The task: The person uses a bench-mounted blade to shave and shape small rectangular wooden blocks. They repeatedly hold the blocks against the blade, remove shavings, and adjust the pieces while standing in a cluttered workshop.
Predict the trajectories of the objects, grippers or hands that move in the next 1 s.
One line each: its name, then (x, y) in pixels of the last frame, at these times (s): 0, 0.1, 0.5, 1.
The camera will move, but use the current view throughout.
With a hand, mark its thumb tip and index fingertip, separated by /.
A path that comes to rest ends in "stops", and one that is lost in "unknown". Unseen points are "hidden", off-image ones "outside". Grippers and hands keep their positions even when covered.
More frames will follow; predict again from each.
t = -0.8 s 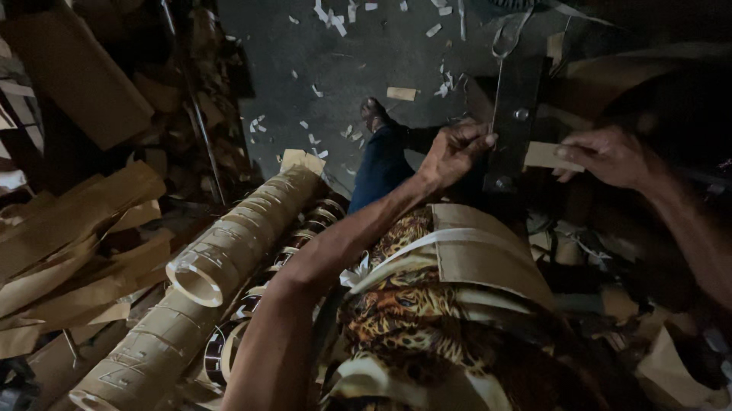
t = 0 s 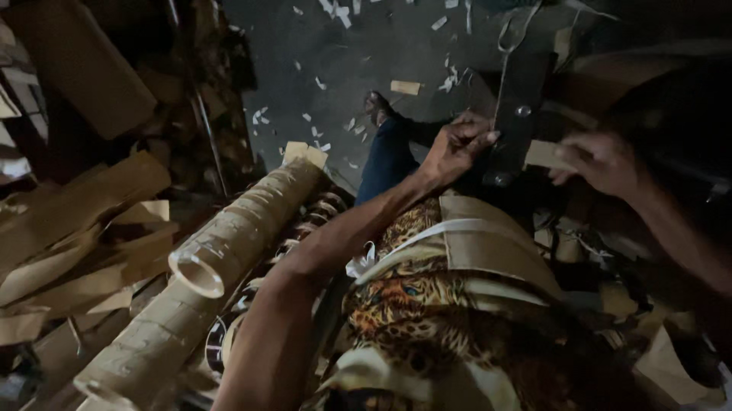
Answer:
left hand: (487, 143)/(489, 138) (488, 145)/(491, 139) (488, 135)/(488, 134) (443, 135)/(434, 143)
right hand: (554, 154)/(552, 163) (555, 152)/(549, 156) (554, 141)/(547, 147) (587, 108)/(599, 99)

